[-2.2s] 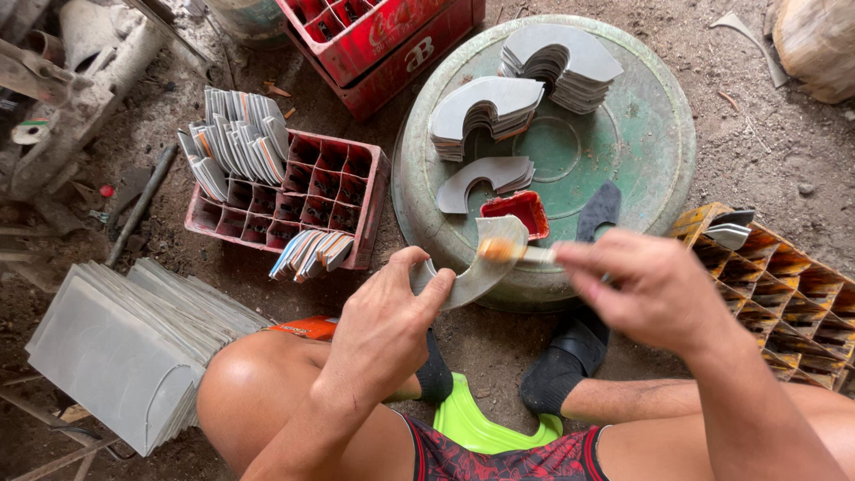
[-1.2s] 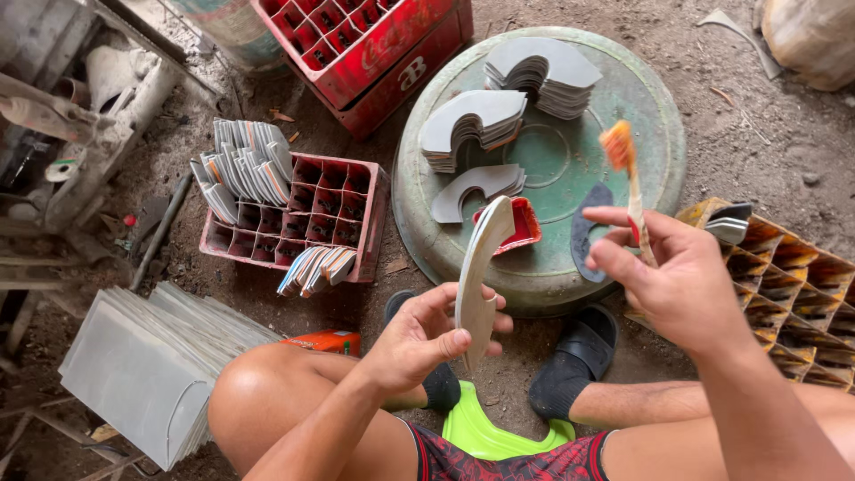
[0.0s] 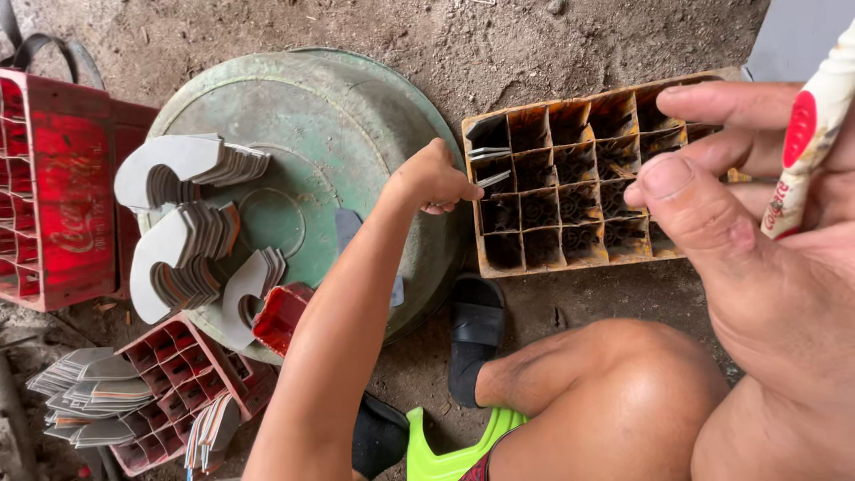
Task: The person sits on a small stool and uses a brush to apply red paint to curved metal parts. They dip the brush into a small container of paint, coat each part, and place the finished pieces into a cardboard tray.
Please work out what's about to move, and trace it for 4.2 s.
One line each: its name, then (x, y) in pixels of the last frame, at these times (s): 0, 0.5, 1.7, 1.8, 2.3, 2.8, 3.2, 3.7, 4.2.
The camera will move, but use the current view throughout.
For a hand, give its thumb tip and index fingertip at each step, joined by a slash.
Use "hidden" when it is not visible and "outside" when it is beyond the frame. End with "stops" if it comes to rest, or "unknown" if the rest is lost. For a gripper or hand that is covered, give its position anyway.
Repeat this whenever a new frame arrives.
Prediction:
white and red toothbrush with orange bristles: (822, 100) (810, 50) (702, 79) (690, 85) (414, 144) (308, 316) (318, 316) (317, 311) (340, 340)
light gray curved piece: (492, 179) (501, 162) (495, 160) (488, 172) stops
black curved piece: (349, 230) (349, 230) (349, 230) (349, 230) (363, 255) (336, 449) (310, 472) (297, 478) (287, 480)
left hand: (481, 192)/(450, 173) (508, 172)/(452, 143) (524, 170)/(448, 140) (517, 175)/(441, 142) (394, 271)/(368, 286) (362, 449)/(343, 455) (333, 471)/(318, 474) (320, 480)/outside outside/(294, 473)
right hand: (658, 173)/(691, 109) (660, 165)/(685, 104) (606, 188)/(621, 134) (596, 181)/(608, 127) (445, 211)/(447, 172) (327, 316)/(320, 307) (326, 314)/(324, 305) (327, 315)/(328, 302) (352, 337)/(346, 325)

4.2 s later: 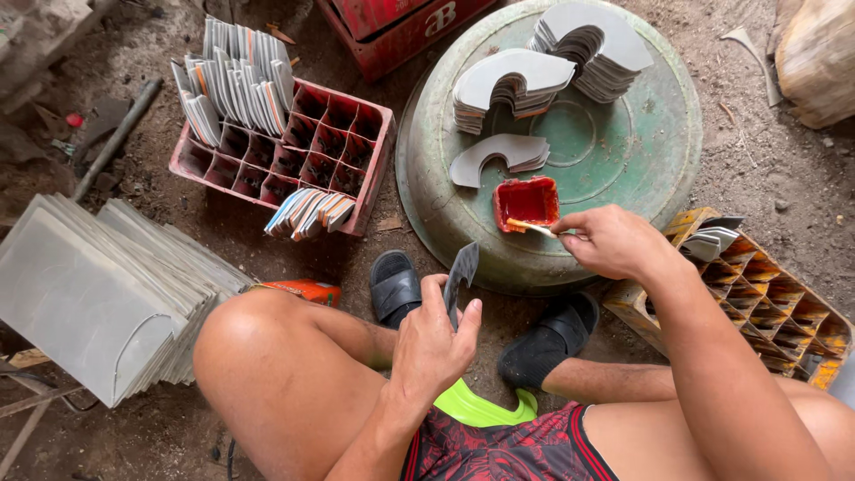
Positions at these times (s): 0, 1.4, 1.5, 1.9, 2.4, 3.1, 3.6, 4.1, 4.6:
white and red toothbrush with orange bristles: (545, 231) (620, 122) (638, 113) (663, 104) (676, 113) (636, 172) (616, 154) (581, 188) (552, 224)
black curved piece: (460, 278) (582, 118) (589, 104) (595, 102) (596, 108) (576, 110) (608, 107) (598, 125) (588, 133)
left hand: (475, 302)/(448, 279) (520, 200)/(518, 176) (520, 201)/(518, 177) (517, 210)/(515, 185) (508, 210)/(511, 189) (504, 209)/(506, 188) (488, 208)/(512, 202) (441, 236)/(505, 213) (431, 234)/(499, 210)
right hand: (572, 238)/(559, 227) (633, 176)/(633, 127) (642, 169)/(646, 117) (659, 160)/(669, 106) (682, 159)/(698, 109) (657, 207)/(653, 164) (638, 195)/(633, 154) (614, 223)/(596, 187) (600, 243)/(574, 212)

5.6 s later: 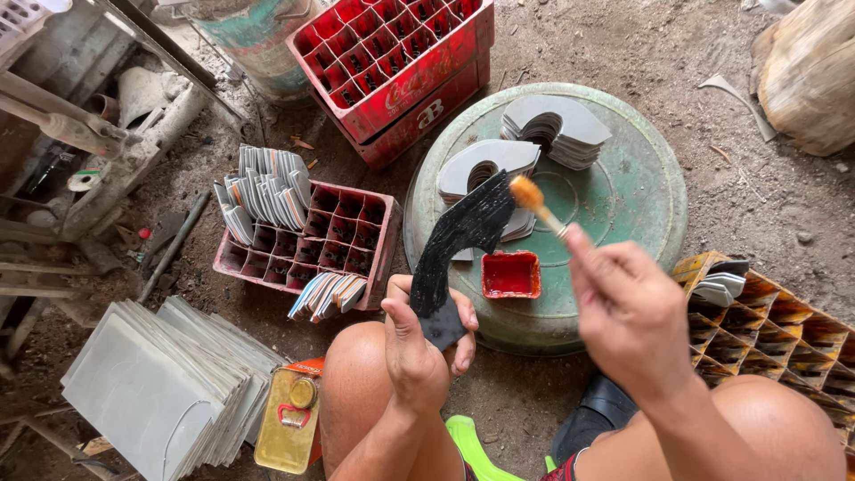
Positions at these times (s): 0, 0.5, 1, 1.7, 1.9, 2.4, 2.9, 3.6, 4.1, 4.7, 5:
white and red toothbrush with orange bristles: (557, 227) (642, 210) (566, 301) (598, 274) (609, 251) (544, 287) (588, 242) (561, 265) (542, 308) (558, 267) (565, 260)
black curved piece: (448, 240) (506, 241) (532, 263) (527, 270) (532, 269) (524, 255) (525, 263) (530, 267) (514, 251) (508, 238) (502, 229)
left hand: (384, 304)/(434, 296) (463, 302)/(462, 272) (490, 327)/(486, 277) (489, 326)/(485, 275) (487, 328)/(485, 277) (484, 321)/(481, 272) (484, 323)/(482, 276) (484, 324)/(484, 276) (479, 327)/(467, 268) (470, 315)/(445, 249) (471, 312)/(438, 242)
right hand: (569, 268)/(564, 227) (657, 249)/(657, 209) (616, 329)/(583, 294) (640, 304)/(615, 266) (644, 292)/(620, 254) (582, 305)/(562, 269) (602, 280)/(595, 240) (594, 291)/(585, 256) (593, 333)/(566, 301) (582, 302)/(560, 267) (591, 302)/(569, 268)

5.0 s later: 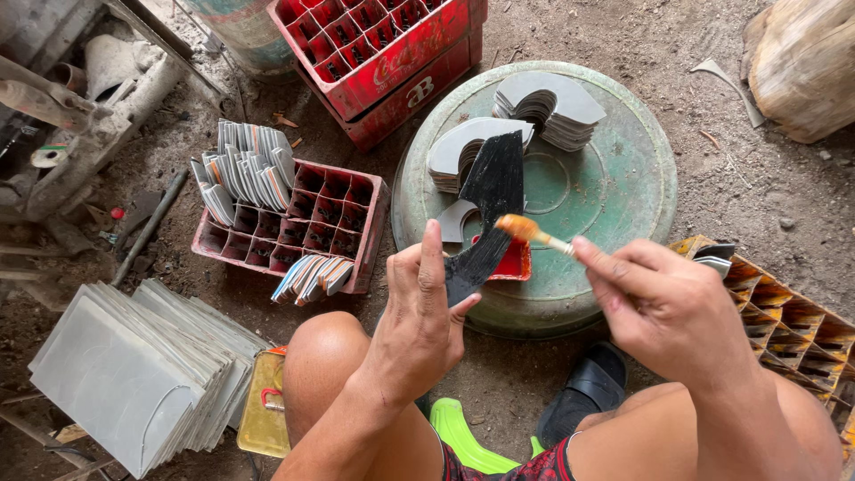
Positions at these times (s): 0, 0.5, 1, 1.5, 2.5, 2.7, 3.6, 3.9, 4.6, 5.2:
white and red toothbrush with orange bristles: (561, 246) (530, 293) (565, 256) (520, 344) (521, 253) (533, 262) (519, 282) (510, 290) (560, 238) (586, 227)
black curved piece: (497, 214) (509, 218) (521, 230) (525, 316) (386, 233) (381, 236) (411, 230) (411, 230) (484, 295) (492, 301)
left hand: (464, 300)/(432, 227) (464, 300)/(436, 226) (468, 315)/(453, 245) (465, 356)/(486, 252) (431, 288)/(413, 248) (428, 290)/(410, 250) (449, 292)/(433, 244) (447, 290)/(434, 244) (477, 356)/(514, 311) (486, 374)/(513, 327)
right hand: (586, 289)/(565, 254) (572, 313)/(552, 274) (597, 288)/(579, 253) (542, 352)/(560, 337) (540, 262)/(527, 252) (556, 268)/(536, 259) (537, 282)/(528, 276) (531, 288)/(522, 287) (576, 271)/(572, 240) (598, 265)/(596, 228)

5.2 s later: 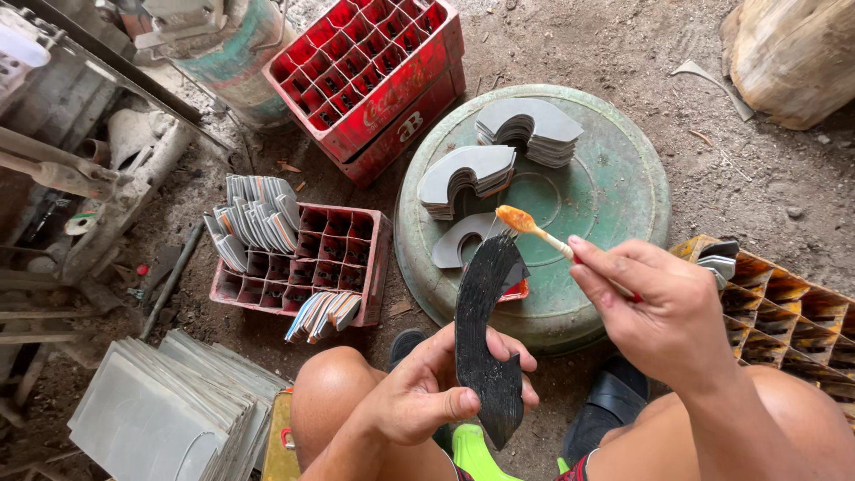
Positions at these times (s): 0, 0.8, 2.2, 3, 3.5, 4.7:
white and red toothbrush with orange bristles: (561, 247) (532, 286) (575, 259) (568, 259) (570, 254) (541, 307)
black curved piece: (474, 327) (448, 321) (494, 293) (505, 309) (505, 310) (498, 289)
left hand: (471, 401)/(498, 351) (464, 395)/(482, 345) (452, 339)/(461, 298) (439, 344)/(466, 310) (438, 344)/(466, 309) (451, 341)/(463, 300)
right hand: (577, 284)/(570, 249) (547, 315)/(542, 280) (601, 287)/(589, 259) (589, 283)/(579, 259) (592, 285)/(583, 259) (576, 319)/(565, 293)

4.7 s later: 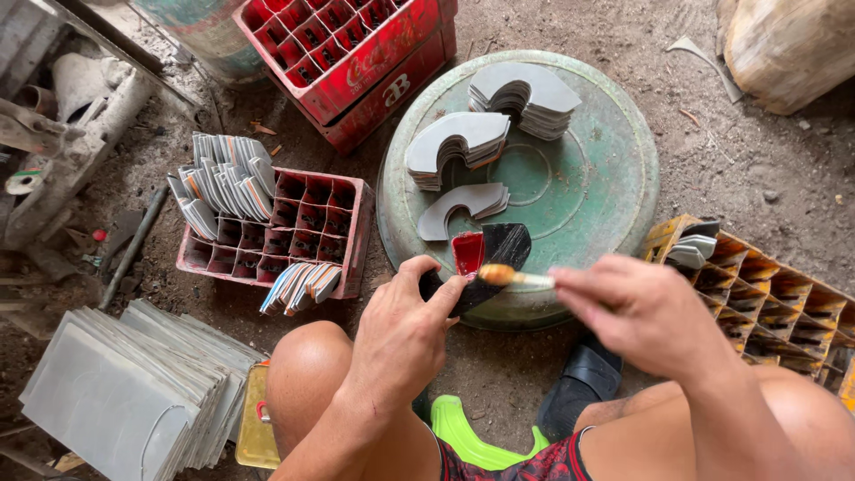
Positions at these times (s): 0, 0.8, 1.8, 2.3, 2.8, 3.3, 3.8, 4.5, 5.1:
white and red toothbrush with orange bristles: (538, 281) (705, 271) outside outside outside outside outside (711, 212) (617, 200)
black curved piece: (494, 262) (615, 337) (683, 284) (670, 266) (670, 264) (662, 273) stops
light gray curved piece: (454, 198) (454, 198) (454, 198) (454, 198) (454, 198) (454, 198) (454, 198) (433, 187) (513, 252)
left hand: (444, 315)/(459, 273) (550, 376)/(597, 325) (674, 282)/(650, 243) (673, 287)/(638, 244) (670, 276)/(634, 232) (691, 281)/(644, 231) (468, 216)/(456, 219) (418, 203)/(397, 192) (442, 307)/(443, 294)
right hand: (574, 293)/(564, 266) (689, 348)/(633, 273) outside outside outside outside (829, 339)/(842, 286) (642, 260)/(655, 230) (563, 223)/(571, 222)

